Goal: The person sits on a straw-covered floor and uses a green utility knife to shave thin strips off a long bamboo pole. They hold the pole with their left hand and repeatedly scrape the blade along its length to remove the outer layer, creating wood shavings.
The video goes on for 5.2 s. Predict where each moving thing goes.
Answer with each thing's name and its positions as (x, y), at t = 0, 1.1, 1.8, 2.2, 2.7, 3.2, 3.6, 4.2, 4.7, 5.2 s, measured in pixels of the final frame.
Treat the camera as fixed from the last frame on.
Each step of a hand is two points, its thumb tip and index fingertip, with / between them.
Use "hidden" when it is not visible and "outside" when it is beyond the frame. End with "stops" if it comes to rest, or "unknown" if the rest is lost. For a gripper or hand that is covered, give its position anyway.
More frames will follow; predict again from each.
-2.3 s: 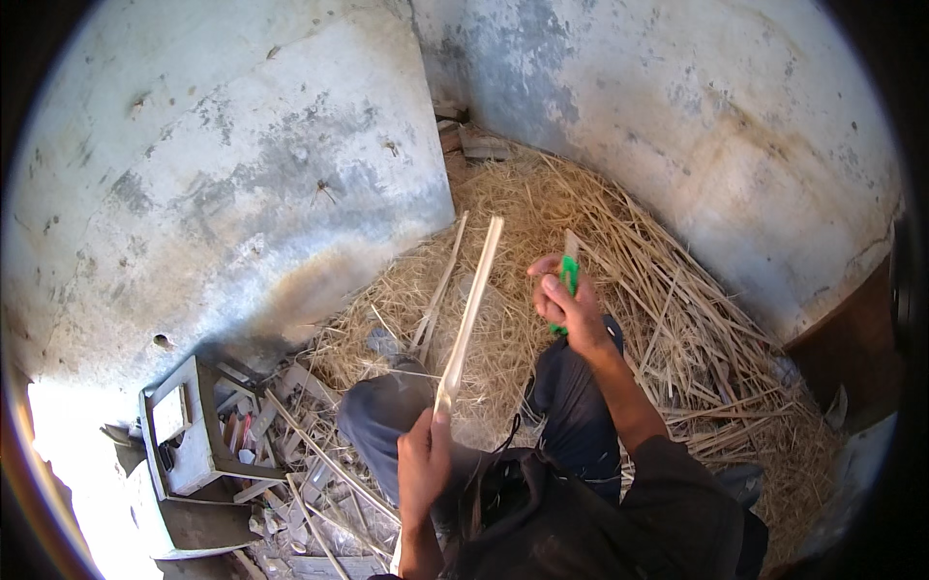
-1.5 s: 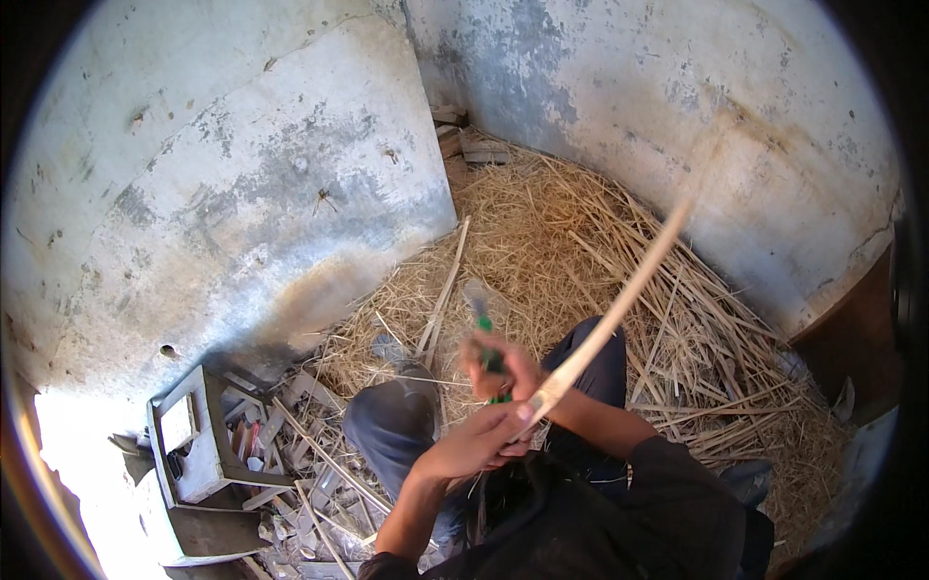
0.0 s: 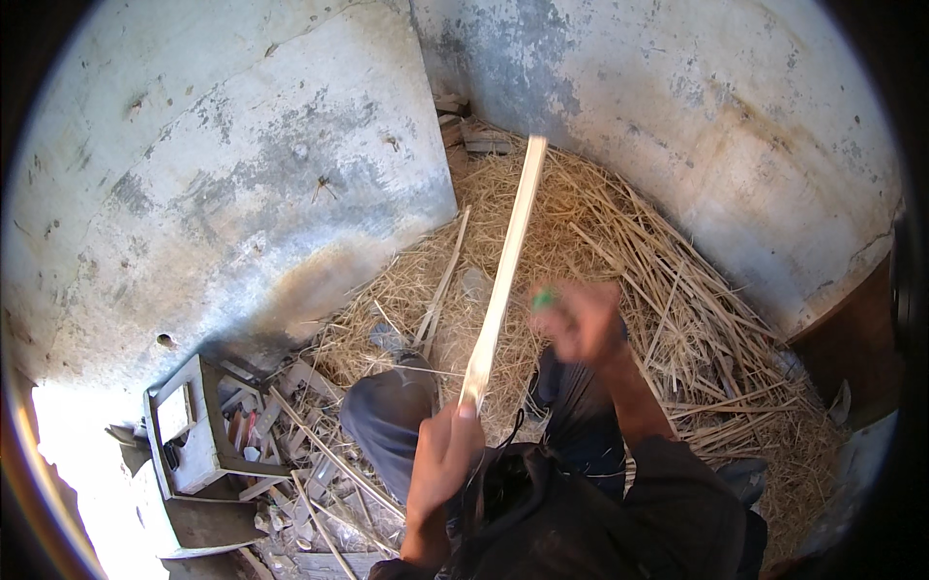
long pale bamboo strip: (492, 322) (472, 322) (450, 350) (457, 330) (465, 343) (464, 335) (465, 335) (477, 339) (472, 364) (470, 373)
green utility knife: (544, 300) (492, 373) (541, 278) (482, 373) (518, 304) (477, 378) (479, 372) (494, 358) (500, 333) (532, 264)
left hand: (464, 410)/(478, 429) (453, 406)/(466, 417) (430, 422)/(448, 449) (439, 406)/(457, 424) (450, 425)/(463, 444) (447, 413)/(454, 424) (448, 416)/(455, 429) (446, 427)/(462, 449) (447, 440)/(461, 462) (444, 447)/(455, 474)
right hand: (532, 314)/(536, 290) (486, 388)/(496, 358) (529, 291)/(529, 277) (474, 392)/(481, 364) (514, 319)/(524, 302) (472, 393)/(481, 368) (474, 388)/(481, 363) (486, 373)/(501, 348) (493, 348)/(507, 323) (524, 270)/(532, 252)

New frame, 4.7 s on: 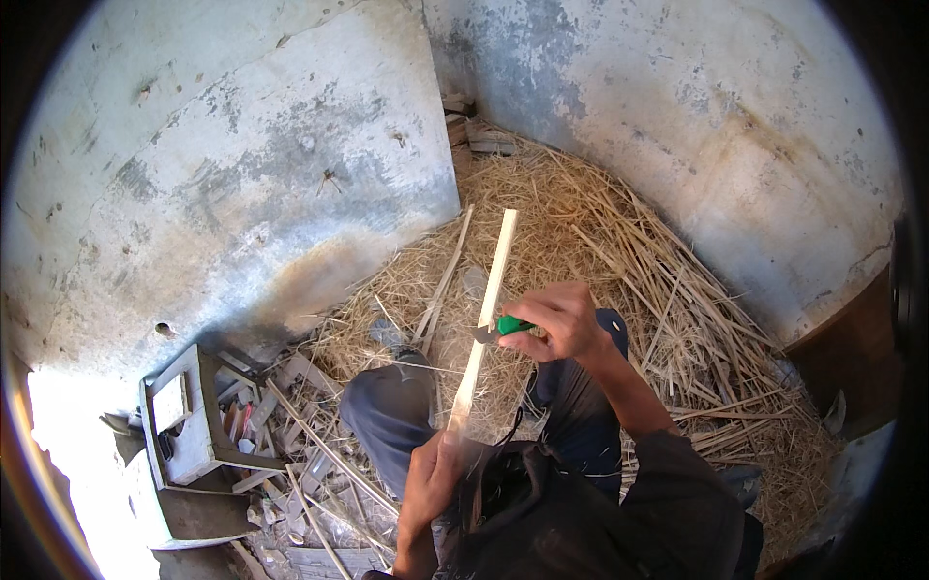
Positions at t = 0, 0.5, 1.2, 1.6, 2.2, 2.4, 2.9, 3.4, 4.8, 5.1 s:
long pale bamboo strip: (476, 358) (474, 367) (462, 345) (475, 358) (488, 383) (461, 373) (468, 368) (469, 373) (470, 380) (472, 381)
green utility knife: (507, 326) (540, 261) (499, 336) (508, 330) (599, 211) (598, 211) (505, 339) (505, 351) (504, 357) (508, 349)
left hand: (449, 433)/(461, 456) (446, 440)/(455, 469) (445, 410)/(448, 424) (455, 420)/(458, 428) (449, 451)/(452, 470) (438, 440)/(439, 459) (450, 416)/(441, 398) (456, 418)/(445, 394) (455, 429)/(444, 404) (454, 434)/(446, 407)
right hand: (499, 341)/(514, 317) (532, 265)/(540, 249) (494, 347)/(502, 323) (498, 347)/(507, 322) (588, 218)/(586, 216) (592, 220)/(588, 220) (493, 356)/(505, 335) (495, 369)/(511, 341) (492, 372)/(512, 349) (498, 364)/(517, 339)

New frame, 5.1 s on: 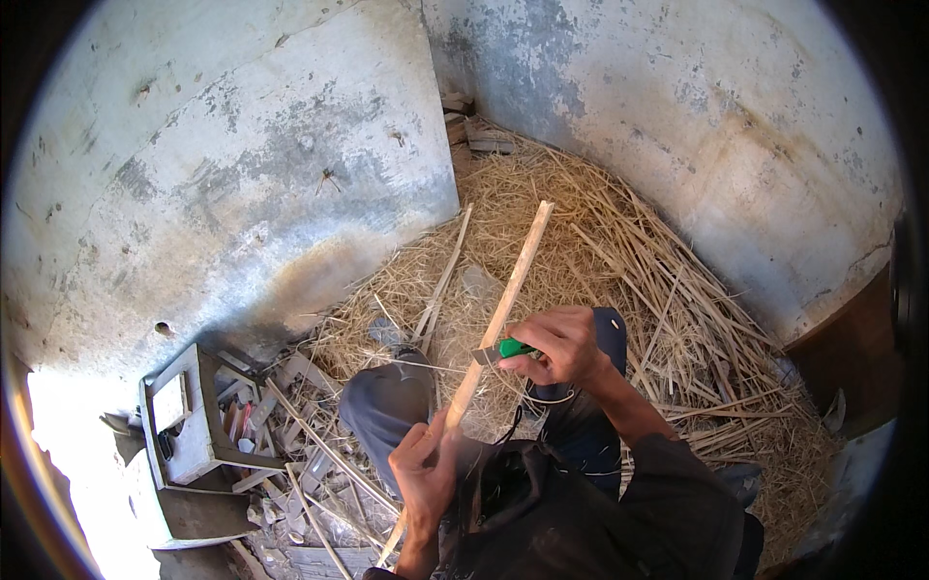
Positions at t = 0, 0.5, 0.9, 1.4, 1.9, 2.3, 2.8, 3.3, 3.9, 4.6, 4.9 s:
long pale bamboo strip: (470, 380) (458, 377) (466, 379) (472, 381) (452, 377) (440, 361) (419, 348) (457, 343) (467, 353) stops
green utility knife: (507, 348) (616, 212) (500, 350) (506, 351) (635, 206) (527, 262) (554, 257) (500, 311) (506, 315) (568, 252) (500, 334)
left hand: (453, 433)/(445, 406) (441, 446)/(433, 427) (451, 436)/(439, 412) (452, 444)/(445, 418) (431, 452)/(434, 443) (419, 414)/(456, 423) (406, 403)/(427, 415) (438, 408)/(447, 402) (449, 420)/(445, 400) (446, 442)/(447, 432) (447, 426)/(453, 415)
right hand: (497, 363)/(516, 338) (593, 223)/(596, 222) (489, 367)/(500, 342) (492, 368)/(515, 339) (615, 195)/(614, 201) (526, 273)/(526, 272) (541, 271)/(552, 255) (491, 324)/(502, 304) (496, 331)/(514, 308) (558, 261)/(563, 249) (491, 349)/(504, 322)

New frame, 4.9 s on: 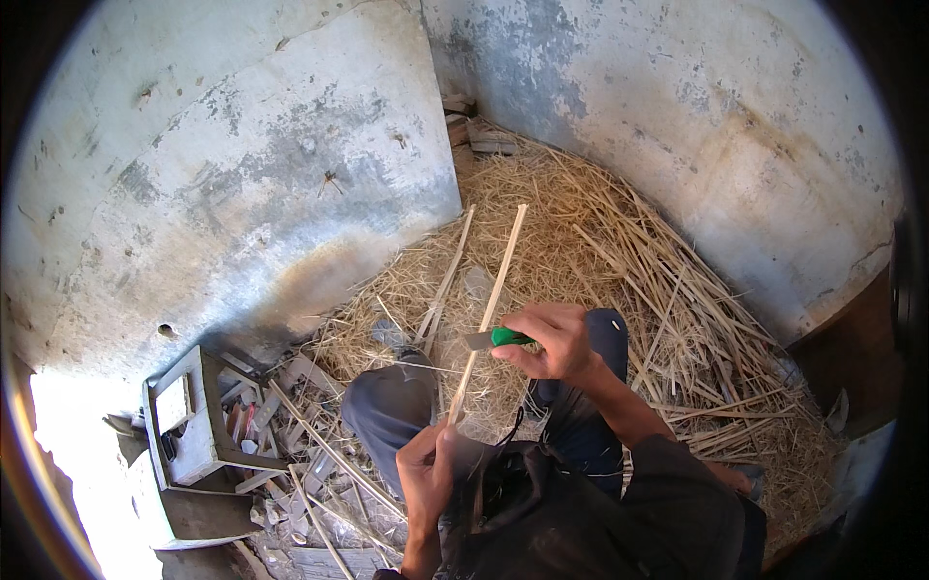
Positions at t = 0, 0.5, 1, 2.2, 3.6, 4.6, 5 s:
long pale bamboo strip: (472, 361) (477, 360) (477, 362) (463, 354) (476, 340) (480, 364) (458, 365)
green utility knife: (501, 336) (527, 301) (506, 332) (506, 325) (534, 294) (547, 264) (573, 242)
left hand: (448, 427)/(455, 416) (449, 436)/(457, 430) (451, 437)/(457, 428) (444, 426)/(447, 416) (461, 413)/(455, 397) (454, 438)/(452, 425) (435, 436)/(448, 434)
right hand: (492, 351)/(505, 324) (512, 318)/(525, 296) (498, 346)/(512, 321) (496, 337)/(508, 319) (519, 304)/(531, 289) (541, 270)/(552, 256) (569, 245)/(571, 244)

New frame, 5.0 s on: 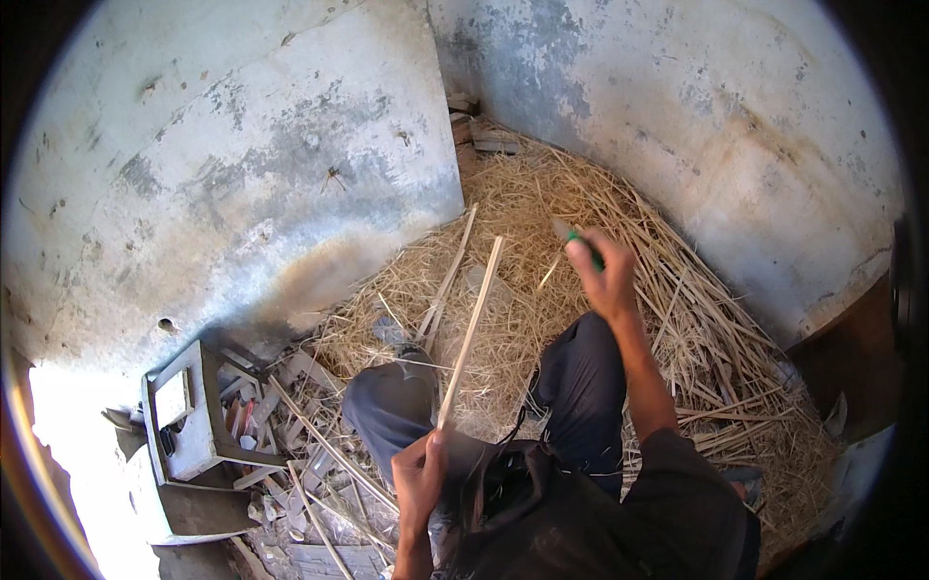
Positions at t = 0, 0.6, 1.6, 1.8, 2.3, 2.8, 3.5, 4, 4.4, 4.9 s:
long pale bamboo strip: (460, 362) (482, 328) (491, 354) (485, 364) (476, 332) (477, 330) (476, 336) (469, 360) stops
green utility knife: (578, 241) (500, 340) (536, 292) (529, 299) (498, 350) (495, 348) (498, 347) (533, 300) (502, 337) (508, 323)
left hand: (436, 434)/(449, 432) (456, 412)/(459, 404) (464, 414)/(484, 416) (472, 396)/(486, 381) (476, 369)/(481, 376) (477, 371)/(480, 373) (470, 390)/(473, 399) (465, 408)/(467, 414) (470, 401)/(475, 411) (463, 413)/(466, 420)
right hand: (574, 244)/(576, 243) (492, 354)/(507, 334) (503, 305)/(493, 301) (496, 308)/(488, 312) (492, 362)/(498, 338) (486, 365)/(498, 336) (496, 350)/(509, 329) (525, 307)/(531, 293) (493, 351)/(505, 328) (498, 337)/(513, 313)

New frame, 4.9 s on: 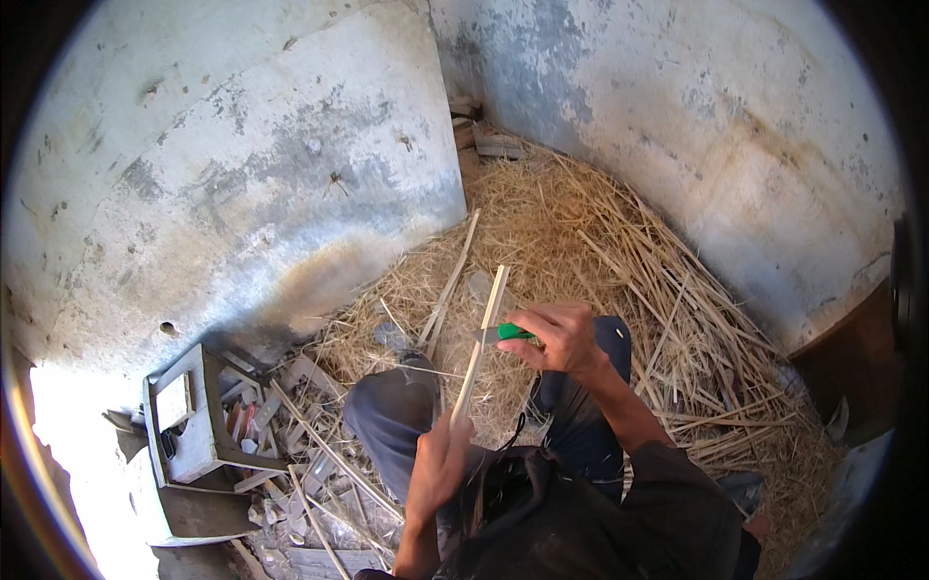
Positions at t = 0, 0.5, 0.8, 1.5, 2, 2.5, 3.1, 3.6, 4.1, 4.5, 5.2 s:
long pale bamboo strip: (472, 371) (461, 378) (386, 382) (438, 337) (498, 336) (452, 313) (436, 290) (431, 292) (435, 322) (468, 373) (424, 317)
green utility knife: (508, 332) (515, 297) (597, 230) (552, 272) (568, 258) (505, 238) (462, 317) (464, 296) (476, 259) (525, 183) (444, 338)
left hand: (463, 421)/(466, 428) (451, 437)/(454, 444) (382, 427)/(389, 448) (446, 292)/(460, 306) (506, 350)/(506, 341) (447, 376)/(466, 393) (430, 363)/(450, 389) (429, 369)/(443, 400) (432, 390)/(445, 422) (446, 437)/(452, 466) (421, 376)/(443, 401)
right hand: (498, 346)/(514, 321) (518, 288)/(531, 277) (585, 227)/(588, 235) (533, 271)/(519, 270) (535, 268)/(524, 260) (477, 259)/(461, 245) (455, 339)/(448, 302) (456, 317)/(451, 285) (465, 272)/(470, 252) (510, 196)/(510, 194) (443, 358)/(445, 329)

